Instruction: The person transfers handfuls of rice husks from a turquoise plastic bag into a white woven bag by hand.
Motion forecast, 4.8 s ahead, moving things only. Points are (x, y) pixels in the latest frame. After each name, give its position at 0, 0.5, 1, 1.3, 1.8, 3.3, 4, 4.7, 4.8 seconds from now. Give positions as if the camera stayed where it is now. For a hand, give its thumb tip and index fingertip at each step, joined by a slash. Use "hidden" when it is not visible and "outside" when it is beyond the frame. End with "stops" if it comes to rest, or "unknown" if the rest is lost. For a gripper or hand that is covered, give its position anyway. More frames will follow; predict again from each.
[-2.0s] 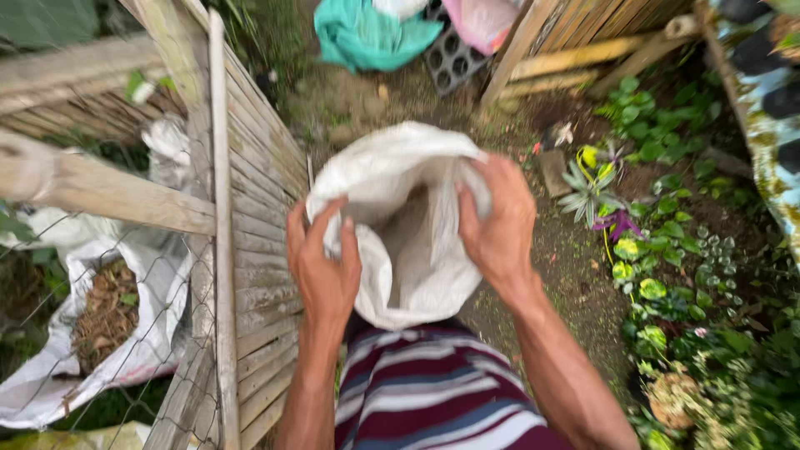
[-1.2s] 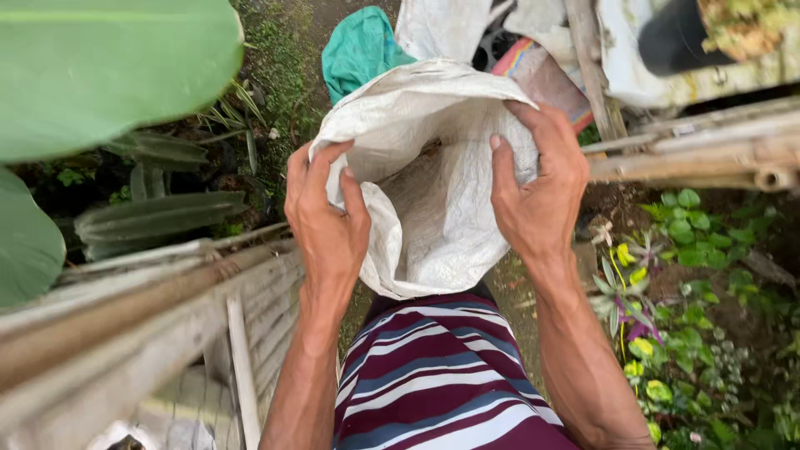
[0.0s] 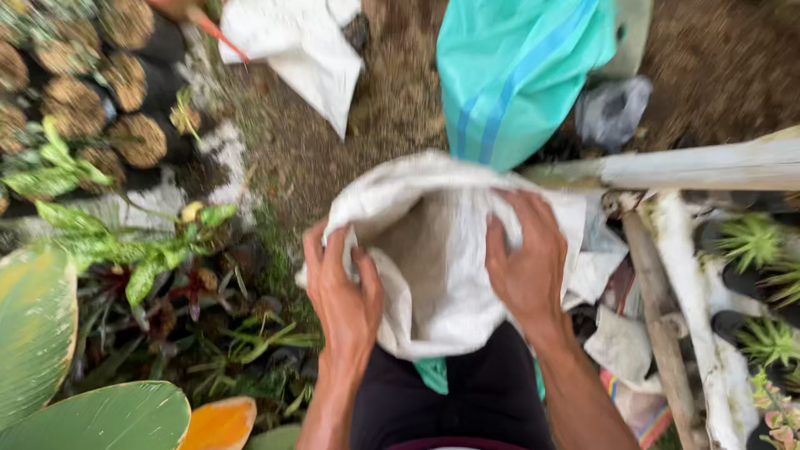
white woven bag: (431, 254) (431, 247) (445, 242) (406, 239) (428, 203) (393, 213) (388, 210) (392, 212) (397, 215)
turquoise plastic sack with blue stripes: (519, 72) (519, 72) (519, 72) (519, 72) (593, 137) (578, 145) (640, 138) (587, 165) (591, 165)
left hand: (356, 254)/(350, 223) (369, 264)/(354, 224) (381, 267)/(353, 231) (379, 272)/(337, 240) (395, 242)/(347, 209) (363, 254)/(308, 222) (358, 252)/(309, 220) (362, 254)/(312, 224) (364, 252)/(313, 223)
right hand: (495, 217)/(498, 191) (492, 192)/(489, 164) (434, 285)/(415, 256) (447, 256)/(445, 239) (602, 115)/(601, 104) (614, 156)/(581, 164) (671, 188)/(706, 128) (547, 131)/(536, 117) (550, 114)/(585, 49)

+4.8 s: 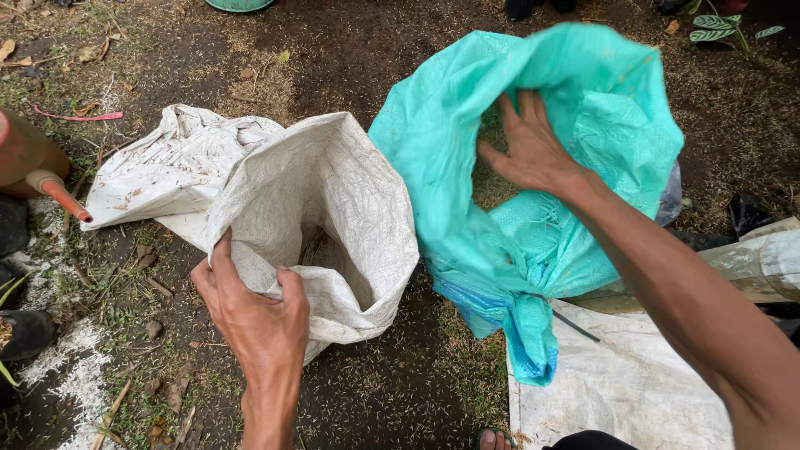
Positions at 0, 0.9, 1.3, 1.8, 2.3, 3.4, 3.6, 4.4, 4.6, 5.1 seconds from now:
white woven bag: (316, 231) (310, 222) (343, 226) (345, 224) (350, 219) (342, 224) (346, 226) (363, 218) stops
turquoise plastic sack with blue stripes: (525, 188) (509, 176) (509, 176) (502, 174) stops
handful of rice husks: hidden hidden hidden hidden hidden hidden hidden (520, 151) (506, 120) (491, 170)
left hand: (278, 270)/(217, 233) (265, 267)/(206, 226) (312, 265)/(261, 223) (314, 263)/(260, 223) (317, 256)/(267, 220) (317, 261)/(259, 231) (318, 261)/(261, 228) (351, 260)/(288, 227) stops
right hand: (482, 143)/(503, 82) (398, 234)/(383, 197) (439, 210)/(418, 189) (439, 105)/(462, 65) (443, 171)/(466, 124) (479, 197)/(478, 166) (465, 193)/(482, 138) (493, 157)/(493, 150) (478, 109)/(481, 102) (469, 186)/(452, 159)

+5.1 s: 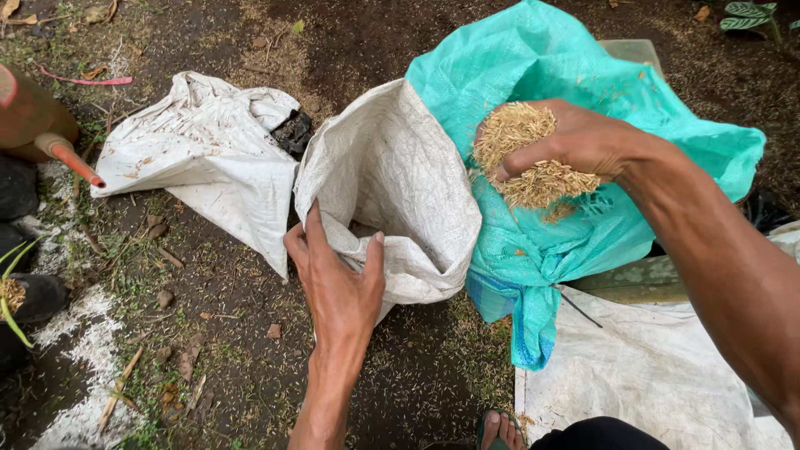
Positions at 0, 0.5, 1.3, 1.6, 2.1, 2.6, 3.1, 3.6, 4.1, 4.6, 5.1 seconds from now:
white woven bag: (390, 198) (376, 197) (380, 215) (377, 215) (370, 222) (370, 222) (373, 224) (373, 225) (365, 226) (327, 229) (371, 240)
handful of rice husks: (528, 156) (384, 214) hidden hidden hidden hidden hidden hidden hidden hidden hidden
handful of rice husks: hidden hidden hidden hidden hidden hidden hidden (515, 166) (442, 179) (401, 171) (377, 219)
left hand: (377, 238)/(310, 203) (358, 243)/(293, 203) (362, 215)/(322, 185) (359, 210)/(321, 190) (366, 211)/(323, 189) (364, 211)/(323, 189) (365, 215)/(322, 192) (365, 213)/(325, 190) (356, 211)/(324, 191) (348, 210)/(354, 191) (329, 205)/(336, 202)
right hand: (505, 172)/(485, 144) (354, 213)/(354, 208) (362, 213)/(378, 214) (475, 166)/(481, 164) (465, 181)/(465, 139) (474, 175)/(482, 153) (481, 178)/(481, 152) (488, 172)/(487, 131) (431, 215)/(410, 175) (377, 190)/(361, 168) (343, 204)/(357, 173)

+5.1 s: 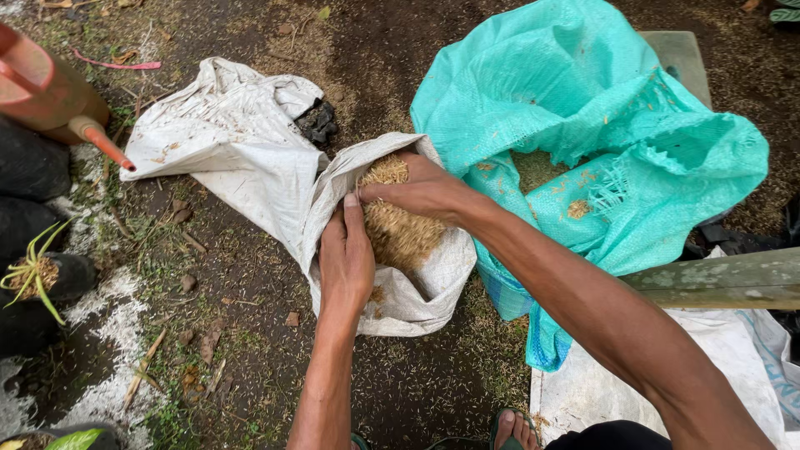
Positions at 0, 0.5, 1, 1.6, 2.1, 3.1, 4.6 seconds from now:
white woven bag: (391, 238) (376, 218) (383, 225) (388, 223) (388, 224) (397, 223) (388, 236)
handful of rice husks: hidden hidden hidden hidden hidden (550, 146) (389, 201)
left hand: (351, 200)/(357, 196) (339, 194)/(329, 191) (350, 198)/(336, 192) (359, 195)/(343, 187) (359, 194)/(345, 188) (366, 196)/(355, 187) (314, 194)/(336, 186)
right hand: (364, 199)/(378, 167) (374, 258)/(381, 238) (446, 251)/(455, 232) (514, 140)/(522, 127) (493, 182)/(506, 169) (530, 137)/(545, 112) (361, 206)/(365, 180)

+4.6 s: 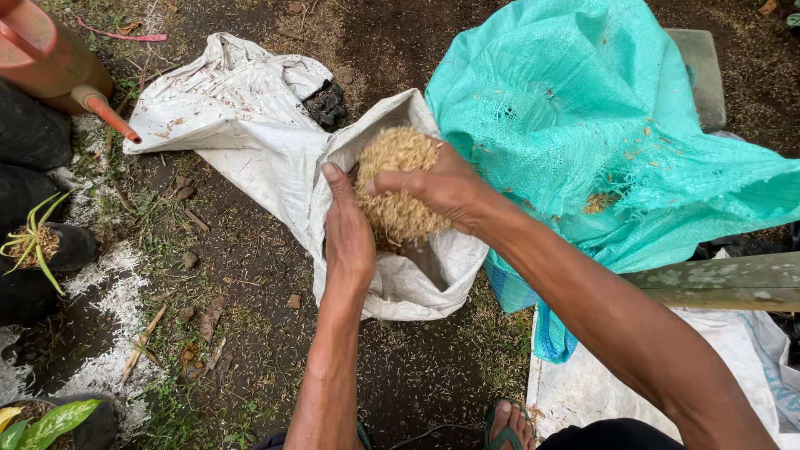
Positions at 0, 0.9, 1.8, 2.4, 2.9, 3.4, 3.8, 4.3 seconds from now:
white woven bag: (398, 219) (409, 203) (405, 206) (408, 207) (402, 207) (403, 207) (402, 210) (408, 211)
turquoise plastic sack with blue stripes: (594, 156) (604, 151) (605, 138) (598, 127) (602, 127) (600, 146) (576, 135) (569, 142)
left hand: (326, 172)/(347, 167) (370, 174)/(377, 174) (365, 175)/(372, 176) (369, 176)/(372, 177) (363, 179)/(366, 179) (367, 178)/(372, 181) (367, 180)/(368, 175) (372, 176)/(378, 173)
right hand: (372, 187)/(377, 162) (495, 272)/(515, 206) (549, 194)/(561, 161) (601, 125)/(612, 125) (596, 100)/(579, 108) (561, 162)/(557, 166) (577, 110)/(584, 99) (516, 162)/(506, 145)

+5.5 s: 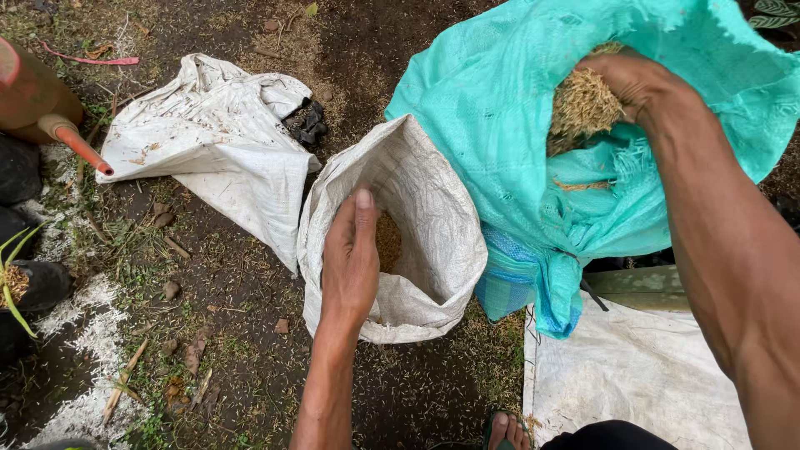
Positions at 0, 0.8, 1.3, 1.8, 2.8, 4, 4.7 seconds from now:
white woven bag: (394, 231) (390, 239) (379, 240) (383, 237) (387, 241) (393, 236) (399, 231)
turquoise plastic sack with blue stripes: (575, 150) (575, 150) (575, 150) (575, 150) (575, 150) (563, 149) (559, 147)
handful of rice husks: (585, 100) (457, 161) (380, 199) hidden hidden hidden hidden
left hand: (366, 199)/(369, 188) (347, 190)/(357, 175) (326, 190)/(347, 176) (335, 188)/(351, 180) (316, 195)/(373, 204) (352, 194)/(376, 190) (357, 190)/(381, 186)
right hand: (564, 74)/(559, 79) (451, 168)/(439, 156) (356, 219)/(378, 161) (382, 232)/(376, 227) (424, 180)/(456, 161) (540, 99)/(572, 74) (539, 162)/(529, 146)

